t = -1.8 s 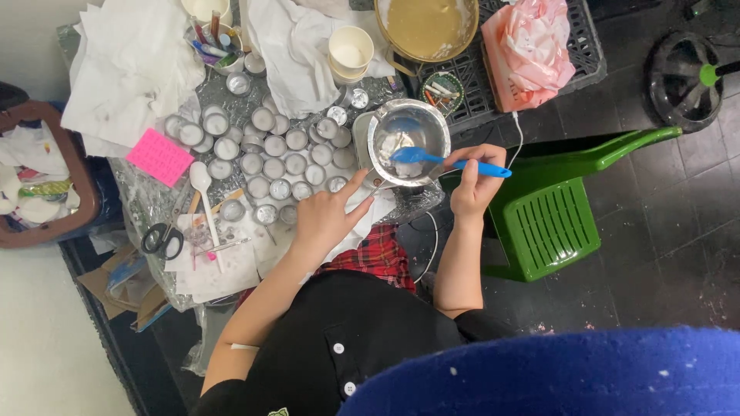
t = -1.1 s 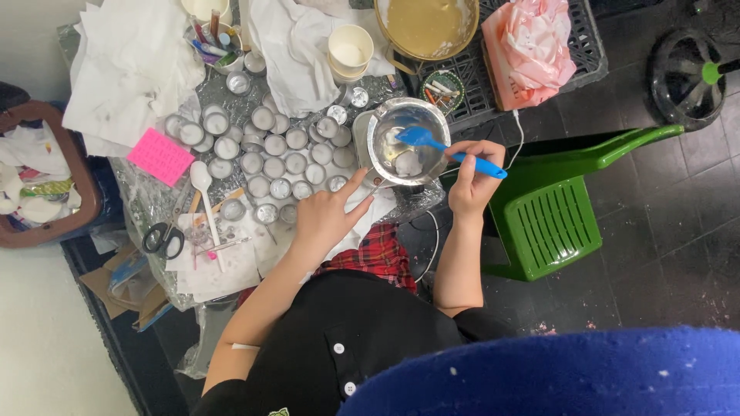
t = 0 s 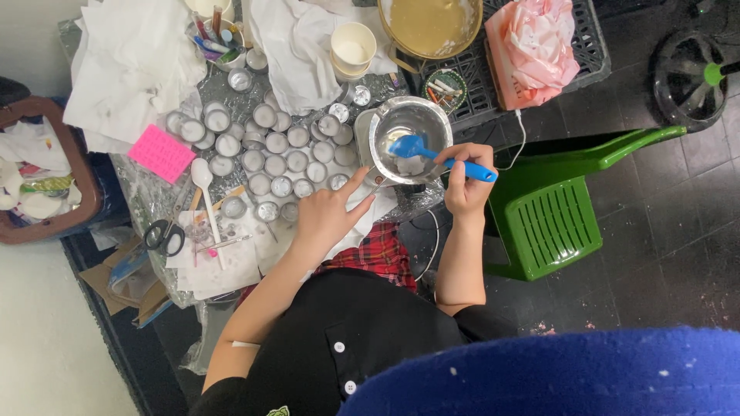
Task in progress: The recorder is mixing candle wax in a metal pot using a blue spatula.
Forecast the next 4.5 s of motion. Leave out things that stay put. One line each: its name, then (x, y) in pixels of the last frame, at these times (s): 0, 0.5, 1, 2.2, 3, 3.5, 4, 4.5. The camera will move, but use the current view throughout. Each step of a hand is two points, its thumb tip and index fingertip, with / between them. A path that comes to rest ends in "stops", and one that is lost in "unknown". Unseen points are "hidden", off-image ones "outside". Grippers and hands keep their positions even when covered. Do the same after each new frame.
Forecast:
blue silicone spatula: (444, 158) (449, 150) (442, 155) (472, 163) (442, 159) (446, 162) (446, 155) (465, 162)
white wax chunk: (410, 165) (409, 163) (409, 164) (408, 164) (405, 136) (406, 147) (405, 144) (414, 127)
right hand: (458, 157)/(462, 155) (461, 153)/(466, 151) (456, 153)/(461, 151) (485, 159)/(492, 150) (465, 151)/(467, 150) (440, 177)/(439, 167) (451, 138)/(452, 142) (493, 160)/(496, 159)

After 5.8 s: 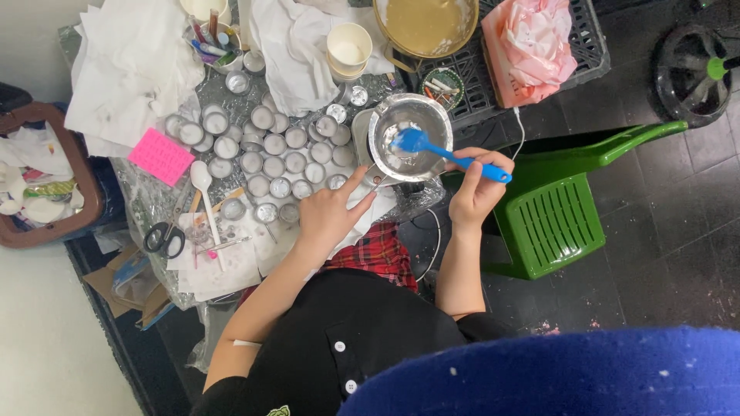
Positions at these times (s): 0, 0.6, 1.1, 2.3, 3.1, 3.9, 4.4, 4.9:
blue silicone spatula: (452, 157) (444, 153) (433, 159) (442, 164) (444, 157) stops
white wax chunk: (406, 134) (403, 142) (400, 139) (392, 159) (400, 162) (396, 158) (401, 164) (402, 164)
right hand: (473, 162)/(479, 157) (469, 151)/(464, 147) (456, 161)/(451, 162) (462, 165)/(457, 164) (460, 158)/(457, 157) (460, 158)/(460, 155) (457, 158)/(456, 155) (460, 150)/(456, 149)

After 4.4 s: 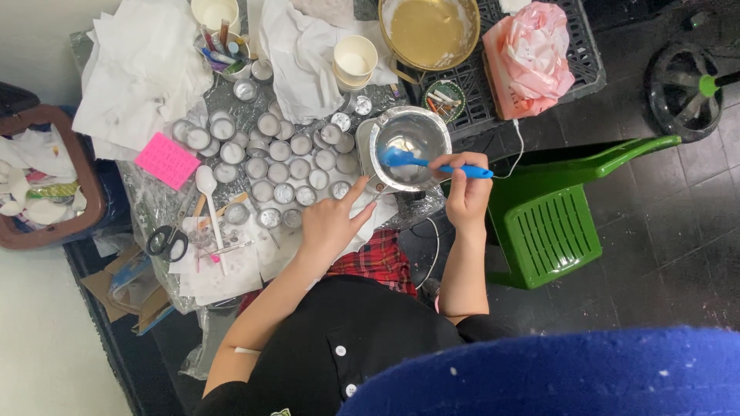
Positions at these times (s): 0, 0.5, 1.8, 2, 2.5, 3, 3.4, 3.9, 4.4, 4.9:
blue silicone spatula: (436, 165) (440, 166) (448, 169) (456, 168) (466, 158) (458, 173) (474, 178) (466, 174) (473, 164) (476, 177)
thin metal stirring tool: (272, 235) (272, 235) (272, 235) (272, 235) (272, 235) (272, 235) (272, 235) (265, 229) (259, 224) (253, 219)
white wax chunk: (404, 171) (404, 171) (396, 173) (398, 174) (394, 162) (399, 168) (399, 154) stops
left hand: (373, 205)/(365, 175) (372, 205)/(364, 175) (373, 204)/(364, 174) (374, 204)/(365, 174) (374, 204)/(365, 175) (377, 207)/(365, 174) (376, 227)/(357, 172) (252, 226)/(247, 222) (277, 234)/(264, 228) (252, 240)/(245, 239)
right hand: (459, 166)/(458, 163) (462, 158)/(458, 158) (469, 165)/(469, 165) (484, 157)/(482, 159) (499, 153)/(500, 153) (483, 174)/(483, 171) (514, 183)/(515, 182) (509, 173)/(508, 173) (517, 162)/(516, 161) (517, 179)/(515, 177)

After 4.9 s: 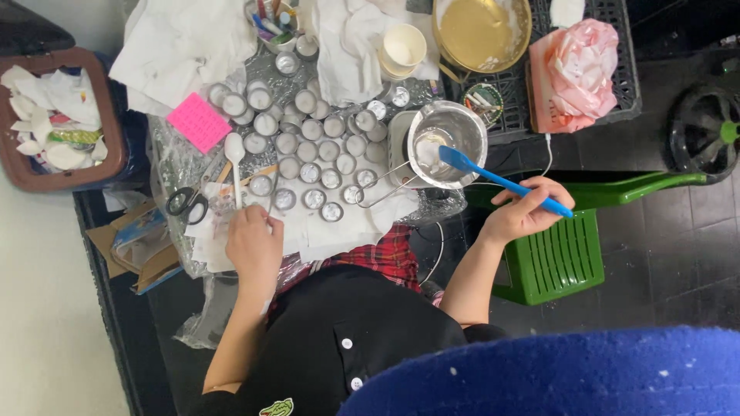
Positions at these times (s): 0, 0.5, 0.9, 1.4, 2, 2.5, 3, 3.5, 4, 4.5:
blue silicone spatula: (504, 183) (490, 174) (484, 170) (481, 167) (479, 159) (484, 156) (487, 165) (482, 170) (482, 168) (474, 173)
thin metal stirring tool: (273, 196) (256, 178) (411, 144) (419, 137) hidden hidden (427, 139) (409, 144) (377, 151) (266, 228)
white wax chunk: (429, 153) (427, 153) (420, 146) (418, 143) (417, 134) (429, 137) (429, 145) (423, 142) (428, 137) (417, 140)
left hand: (269, 217)/(262, 215) (250, 197)/(250, 181) (405, 157)/(410, 147) (404, 148)/(409, 147) (404, 152)/(406, 151) (408, 146)/(413, 145) (404, 148)/(415, 140) (390, 151)/(391, 146) (352, 158)/(348, 155) (256, 233)/(253, 231)
right hand: (546, 189)/(543, 187) (517, 180)/(522, 179) (512, 170)/(515, 173) (509, 169)/(510, 171) (507, 161)/(507, 163) (514, 157)/(516, 158) (520, 170)/(522, 173) (516, 172)/(519, 175) (510, 174)/(515, 175) (516, 187)/(512, 173)

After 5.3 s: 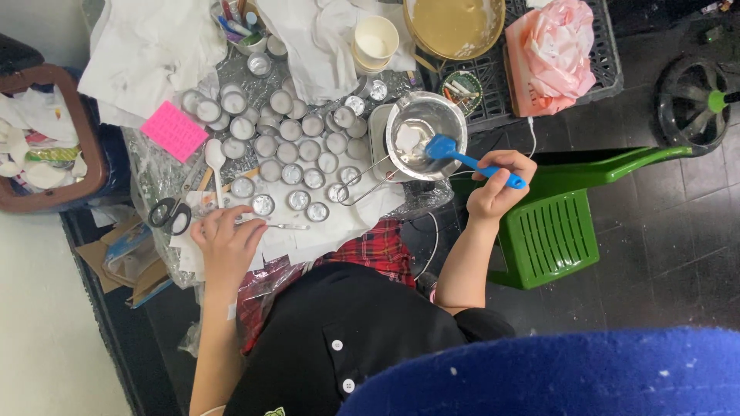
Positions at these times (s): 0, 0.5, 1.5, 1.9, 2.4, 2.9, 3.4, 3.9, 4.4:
white wax chunk: (408, 138) (419, 136) (437, 142) (436, 142) (431, 135) (422, 149) (425, 142) (410, 135) (405, 131)
left hand: (265, 230)/(260, 224) (347, 207)/(336, 177) (381, 202)/(378, 166) stops
right hand: (505, 170)/(503, 160) (509, 176)/(508, 166) (500, 172)/(496, 165) (500, 170)/(496, 162) (514, 174)/(507, 170) (512, 169)/(508, 162) (526, 172)/(519, 165) (497, 166)/(495, 158) (491, 164)/(494, 157)

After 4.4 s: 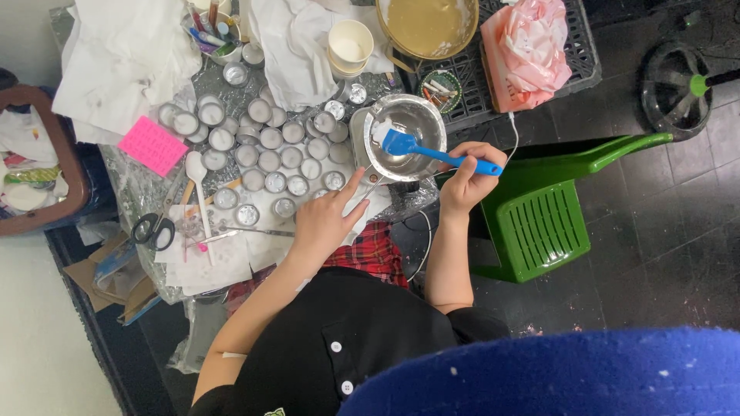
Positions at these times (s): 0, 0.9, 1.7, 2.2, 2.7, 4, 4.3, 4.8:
blue silicone spatula: (442, 156) (455, 158) (443, 147) (464, 150) (433, 137) (449, 149) (441, 158) (450, 155)
white wax chunk: (382, 132) (396, 149) (395, 149) (393, 146) (391, 148) (396, 144) (399, 146) (402, 157)
right hand: (470, 160)/(473, 152) (486, 160)/(486, 158) (462, 158)/(472, 154) (487, 146)/(491, 149) (457, 138)/(458, 135) (467, 120)/(464, 134) (461, 126)/(455, 146) (474, 148)/(476, 152)

